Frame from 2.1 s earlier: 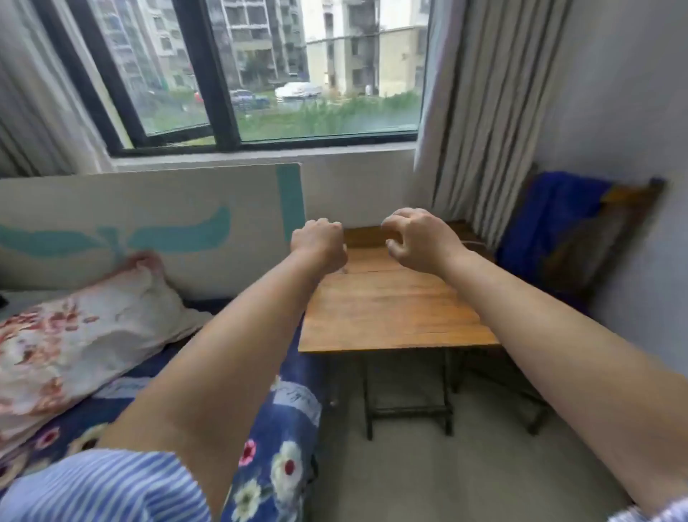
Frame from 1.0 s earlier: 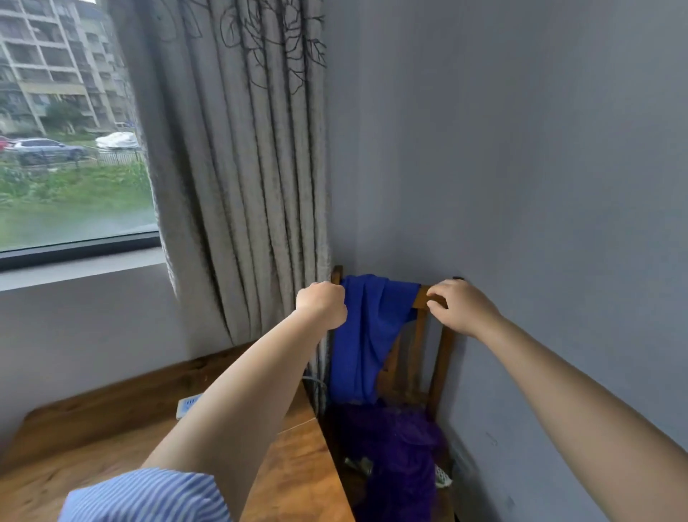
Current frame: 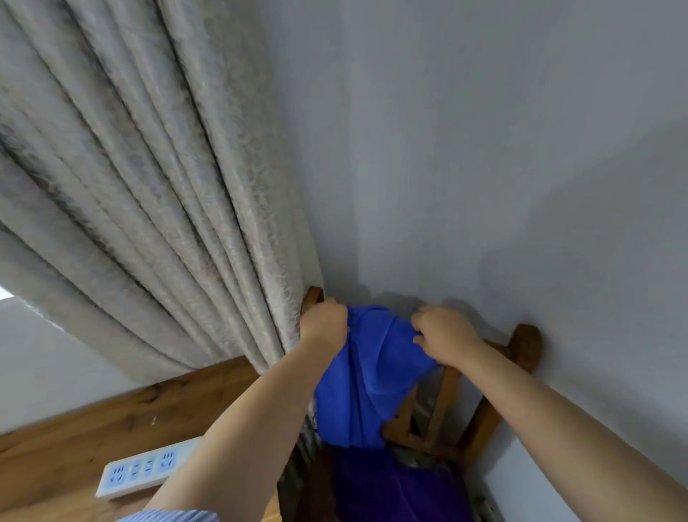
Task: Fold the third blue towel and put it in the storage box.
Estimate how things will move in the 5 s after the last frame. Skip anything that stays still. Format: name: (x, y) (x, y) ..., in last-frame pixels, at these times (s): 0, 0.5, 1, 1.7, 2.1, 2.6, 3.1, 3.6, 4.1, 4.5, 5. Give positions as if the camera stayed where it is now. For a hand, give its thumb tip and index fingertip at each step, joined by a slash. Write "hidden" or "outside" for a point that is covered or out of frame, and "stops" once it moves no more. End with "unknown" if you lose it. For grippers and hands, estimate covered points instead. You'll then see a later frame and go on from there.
blue towel: (368, 366) (335, 379) outside outside outside outside outside outside outside outside outside
left hand: (339, 317)/(334, 318) (292, 347)/(279, 361) outside outside outside outside outside outside outside outside outside
right hand: (416, 327)/(424, 337) (382, 317)/(386, 320) outside outside outside outside outside outside outside outside outside

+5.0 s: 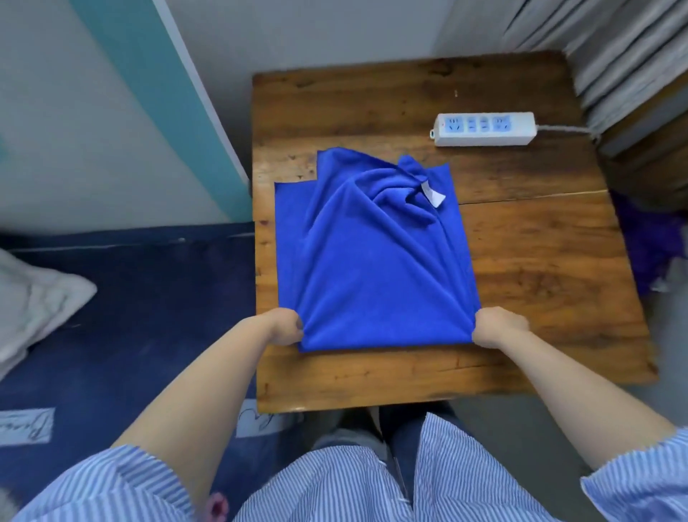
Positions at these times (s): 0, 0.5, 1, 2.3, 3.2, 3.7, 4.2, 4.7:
blue towel: (374, 264) (379, 262) (381, 254) (379, 262) (379, 251) (380, 262) (409, 222) (492, 56)
left hand: (300, 331)/(294, 336) (314, 253)/(302, 263) (332, 162)/(337, 156) (293, 190)/(288, 202) (291, 183)/(280, 190) (265, 180)/(268, 181) (247, 106)/(246, 112) outside
right hand: (478, 329)/(477, 325) (456, 238)/(454, 244) (434, 195)/(431, 191) (445, 179)/(438, 183) (446, 178)/(450, 174) (476, 182)/(482, 178) (602, 109)/(575, 110) outside

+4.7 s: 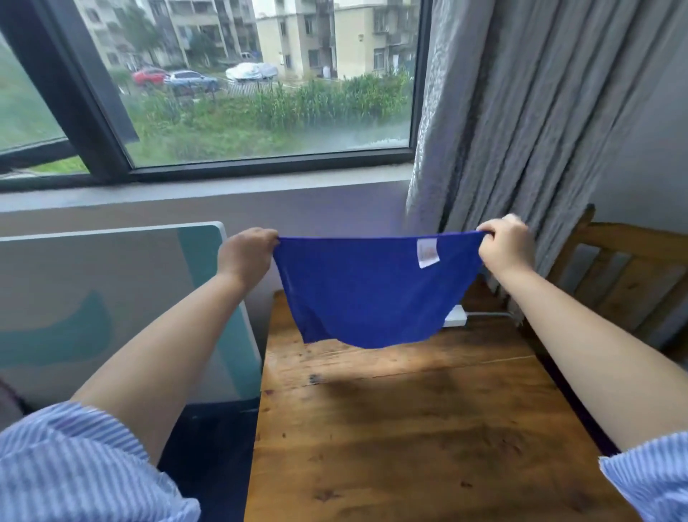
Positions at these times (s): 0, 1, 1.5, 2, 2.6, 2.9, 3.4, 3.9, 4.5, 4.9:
blue towel: (373, 287) (362, 298) (335, 255) (338, 344) (343, 432) (342, 436) (343, 406) (346, 402) (347, 409) (345, 411)
left hand: (265, 242)/(269, 244) (270, 250)/(278, 254) (240, 226)/(244, 228) (255, 380)/(259, 378) outside/(243, 514) (249, 499)/(245, 492) (264, 393)/(264, 390) (272, 377)/(273, 374) (277, 377)/(273, 377) (331, 394)/(325, 376)
right hand: (495, 238)/(481, 232) (451, 240)/(439, 243) (417, 198)/(406, 198) (432, 349)/(425, 354) (455, 488)/(446, 486) (445, 479)/(437, 472) (419, 385)/(413, 380) (411, 366)/(405, 363) (409, 367)/(408, 366) (347, 411)/(348, 391)

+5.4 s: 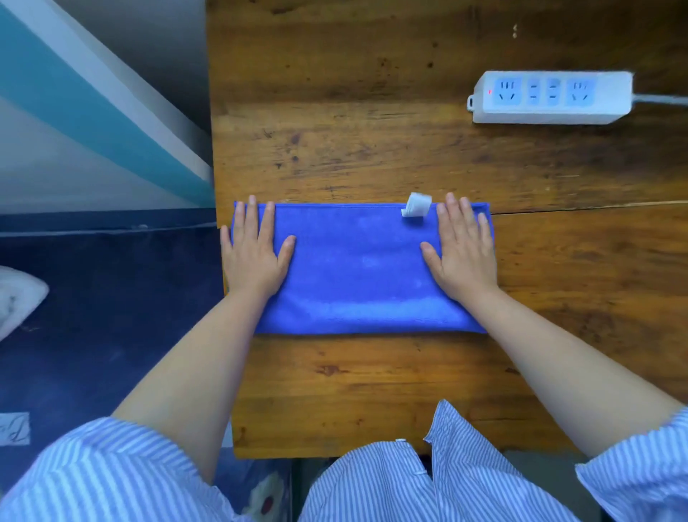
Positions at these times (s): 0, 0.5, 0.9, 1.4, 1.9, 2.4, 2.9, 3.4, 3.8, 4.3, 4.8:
blue towel: (360, 268) (360, 268) (360, 268) (360, 268) (360, 270) (301, 282) (290, 265) stops
left hand: (286, 236)/(263, 202) (330, 308)/(311, 270) (307, 310)/(288, 274) (369, 280)/(354, 238) (373, 278)/(358, 237) (269, 293)/(264, 264) (218, 310)/(232, 297) (252, 289)/(228, 265) (262, 300)/(252, 266) (279, 346)/(272, 323) (281, 340)/(288, 304)
right hand: (423, 242)/(443, 202) (372, 317)/(377, 277) (478, 311)/(502, 281) (456, 309)/(498, 282) (459, 284)/(464, 285) (319, 277)/(322, 272) (248, 286)/(256, 276) (321, 277)/(315, 252) (307, 256)/(305, 217) (348, 361)/(338, 338) (343, 330)/(343, 334)

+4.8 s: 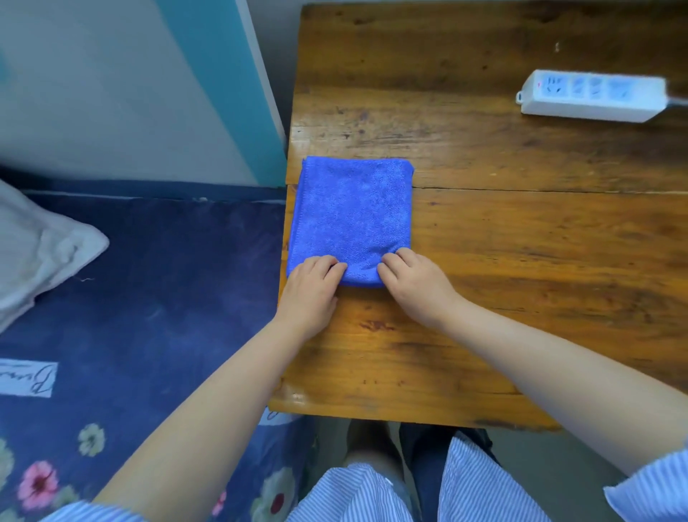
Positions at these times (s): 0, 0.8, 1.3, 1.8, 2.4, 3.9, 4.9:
blue towel: (351, 220) (314, 359) outside hidden hidden outside outside
left hand: (332, 289)/(342, 257) (232, 409)/(221, 370) unknown
right hand: (399, 275)/(395, 284) (377, 280)/(334, 276) unknown

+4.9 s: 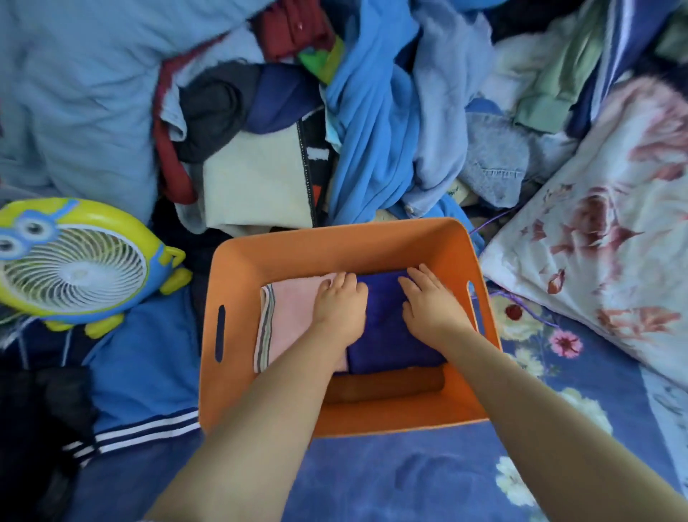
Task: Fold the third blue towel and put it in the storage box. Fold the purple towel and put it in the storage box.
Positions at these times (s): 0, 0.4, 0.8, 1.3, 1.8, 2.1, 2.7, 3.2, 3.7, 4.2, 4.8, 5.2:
left hand: (355, 300)/(358, 283) (353, 292)/(360, 262) unknown
right hand: (404, 297)/(399, 268) (524, 298)/(480, 227) unknown

